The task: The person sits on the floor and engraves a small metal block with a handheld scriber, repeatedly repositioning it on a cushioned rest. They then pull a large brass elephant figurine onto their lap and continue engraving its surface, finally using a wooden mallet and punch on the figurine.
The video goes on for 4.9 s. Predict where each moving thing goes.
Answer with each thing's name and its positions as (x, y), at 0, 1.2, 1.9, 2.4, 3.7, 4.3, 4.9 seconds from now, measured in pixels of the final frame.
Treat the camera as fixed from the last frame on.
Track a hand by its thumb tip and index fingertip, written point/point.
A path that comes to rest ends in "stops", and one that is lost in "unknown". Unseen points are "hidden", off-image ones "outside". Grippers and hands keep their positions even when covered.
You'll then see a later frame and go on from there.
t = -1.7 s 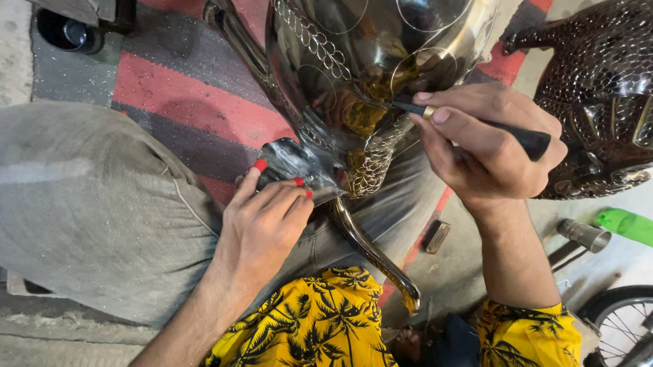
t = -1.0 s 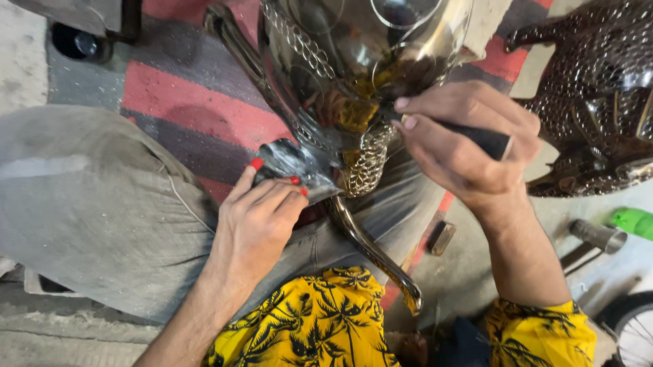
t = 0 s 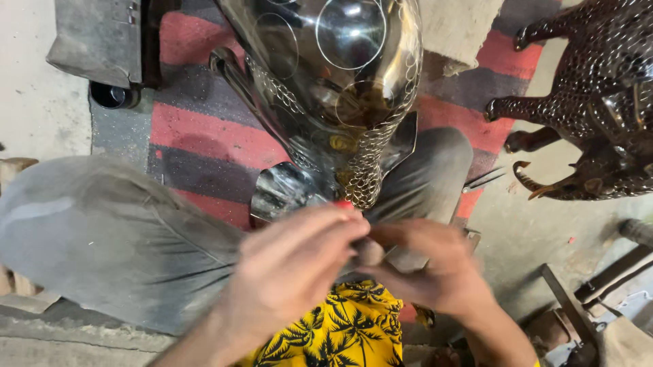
black-handled engraving chisel: (367, 250) hidden (436, 133) (357, 113) (464, 120) (470, 144) (473, 152)
dark wooden mallet stick: hidden (511, 203) (567, 163) hidden (565, 176) (568, 181) (570, 220)
left hand: (350, 236)/(363, 213) (384, 106)/(433, 77) (366, 118)/(410, 90) (349, 124)/(331, 103) (420, 126)/(492, 106) (415, 103)/(474, 90) (387, 74)/(445, 75)
right hand: (373, 264)/(381, 230) (472, 206)/(473, 206) (538, 156)/(554, 150) (544, 107)/(569, 86) (470, 177)/(485, 185) (456, 162)/(466, 162) (476, 156)/(503, 171)

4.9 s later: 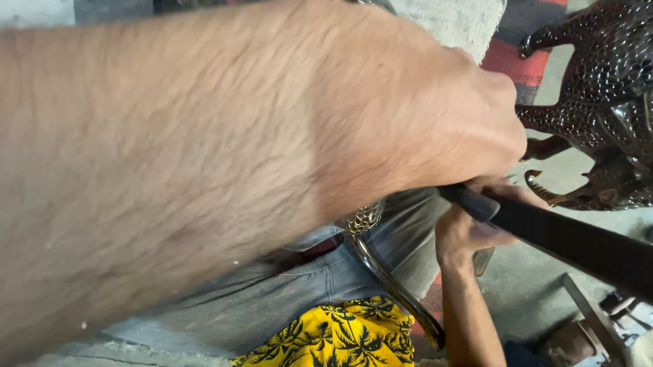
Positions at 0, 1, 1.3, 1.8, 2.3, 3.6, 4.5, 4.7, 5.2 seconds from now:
black-handled engraving chisel: (459, 196) (424, 159) (396, 152) (376, 146) (348, 131) (440, 191) (432, 188) (429, 186) (417, 204)
dark wooden mallet stick: (576, 243) (550, 102) (581, 61) outside outside (551, 182) (561, 231) (566, 218) (569, 242)
left hand: (373, 122)/(429, 120) (380, 159)/(439, 141) (380, 169)/(401, 126) (363, 166)/(362, 129) (361, 150)/(339, 125) (411, 173)/(465, 172) (394, 157)/(453, 168) (390, 148)/(445, 157) (380, 157)/(438, 173)
right hand: (478, 176)/(506, 192) (563, 163)/(568, 168) (599, 103)/(579, 112) (577, 99)/(572, 100) (567, 102)/(574, 95) (501, 183)/(521, 191) (462, 187)/(475, 200) (471, 188)/(489, 196) (473, 192)/(492, 202)

